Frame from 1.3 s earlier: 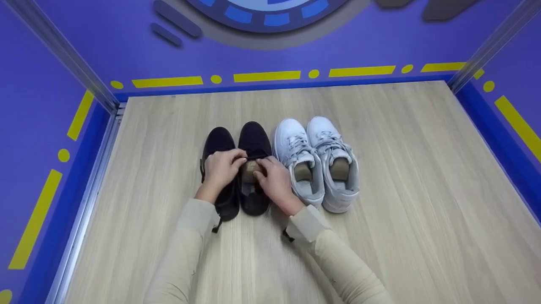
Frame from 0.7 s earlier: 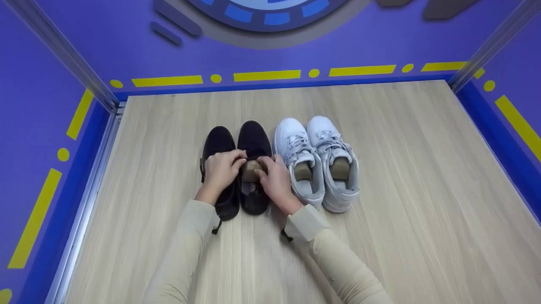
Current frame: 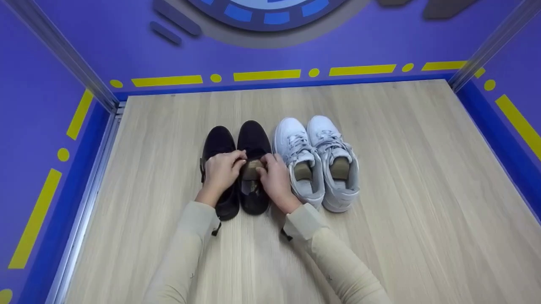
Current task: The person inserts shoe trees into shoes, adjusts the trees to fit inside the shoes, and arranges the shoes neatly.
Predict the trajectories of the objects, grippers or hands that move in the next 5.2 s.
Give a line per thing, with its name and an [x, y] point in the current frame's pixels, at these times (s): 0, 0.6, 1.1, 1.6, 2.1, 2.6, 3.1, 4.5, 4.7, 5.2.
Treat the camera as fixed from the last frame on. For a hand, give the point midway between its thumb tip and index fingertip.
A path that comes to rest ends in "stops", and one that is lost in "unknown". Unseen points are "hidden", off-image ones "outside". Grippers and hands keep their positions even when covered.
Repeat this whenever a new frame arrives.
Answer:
left hand: [249, 162] [248, 162] [248, 161] [244, 159] [231, 152] [219, 150] [214, 145] [195, 138] [194, 140] [198, 149]
right hand: [263, 168] [265, 167] [266, 164] [267, 165] [270, 168] [288, 172] [309, 163] [378, 123] [383, 124] [384, 134]

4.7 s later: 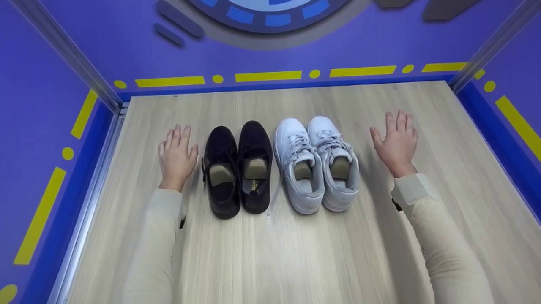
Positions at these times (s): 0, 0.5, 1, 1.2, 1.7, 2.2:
left hand: [196, 139] [199, 149] [207, 155] [208, 156] [215, 156] unknown
right hand: [382, 124] [383, 135] [364, 146] [360, 146] [357, 148] unknown

